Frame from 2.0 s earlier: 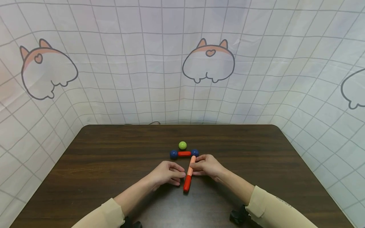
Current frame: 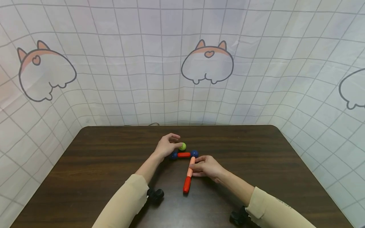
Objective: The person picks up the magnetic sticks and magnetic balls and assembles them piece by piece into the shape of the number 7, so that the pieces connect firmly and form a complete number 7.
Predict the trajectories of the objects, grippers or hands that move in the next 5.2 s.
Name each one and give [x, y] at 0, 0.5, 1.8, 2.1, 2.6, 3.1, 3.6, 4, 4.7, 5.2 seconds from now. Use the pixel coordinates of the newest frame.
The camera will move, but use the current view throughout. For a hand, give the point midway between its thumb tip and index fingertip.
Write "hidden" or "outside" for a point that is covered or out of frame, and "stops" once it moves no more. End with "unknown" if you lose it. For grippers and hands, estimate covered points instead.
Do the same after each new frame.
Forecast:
green magnetic ball: [182, 146] [182, 146] [175, 141] [174, 141] [175, 145] [174, 151] [176, 156] [176, 162] [175, 177] [176, 185]
left hand: [181, 140] [183, 142] [176, 139] [175, 139] [176, 142] [176, 148] [178, 154] [178, 160] [177, 173] [178, 182]

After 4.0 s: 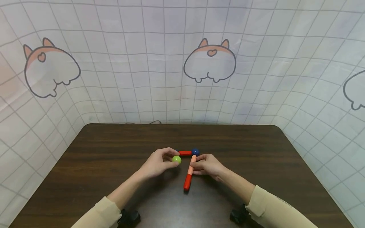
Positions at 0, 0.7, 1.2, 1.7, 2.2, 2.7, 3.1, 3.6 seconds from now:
green magnetic ball: [177, 160] [176, 175] [176, 183] [177, 188] [178, 196] [182, 194] stops
left hand: [179, 158] [178, 171] [179, 180] [178, 185] [179, 192] [182, 191] stops

